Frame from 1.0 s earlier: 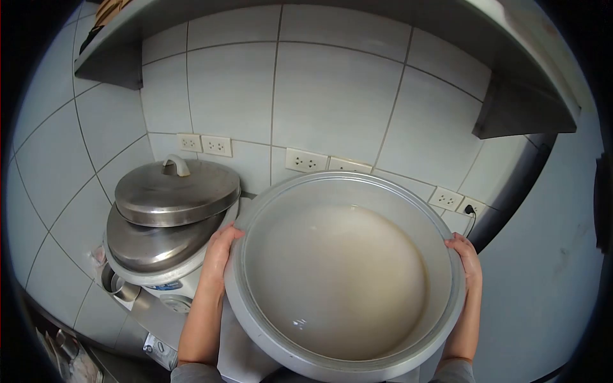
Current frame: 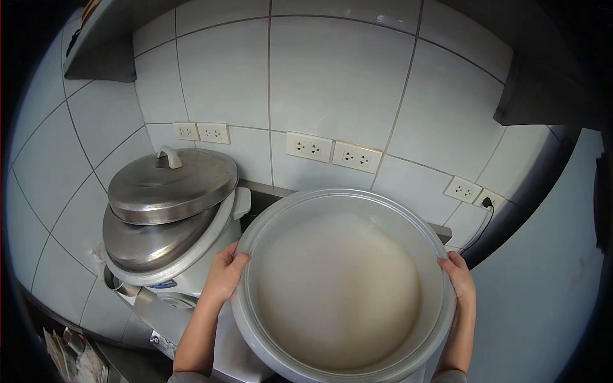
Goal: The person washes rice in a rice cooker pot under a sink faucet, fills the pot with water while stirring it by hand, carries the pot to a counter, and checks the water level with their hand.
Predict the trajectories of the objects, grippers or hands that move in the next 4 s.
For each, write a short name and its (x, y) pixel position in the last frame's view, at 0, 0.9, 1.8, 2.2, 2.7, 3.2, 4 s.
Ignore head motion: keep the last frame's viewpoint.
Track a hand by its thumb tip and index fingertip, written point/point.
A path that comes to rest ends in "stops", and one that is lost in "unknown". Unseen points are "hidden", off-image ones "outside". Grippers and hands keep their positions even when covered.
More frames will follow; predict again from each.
left hand: (247, 258)/(254, 250) (213, 263)/(220, 258) (191, 319)/(198, 314) (201, 321)/(206, 315) (209, 322)/(214, 317) stops
right hand: (442, 259)/(441, 260) (379, 256)/(382, 252) (277, 259)/(301, 282) (323, 268)/(342, 289) (367, 281)/(380, 301) (309, 229)/(324, 248) (328, 272)/(344, 250)

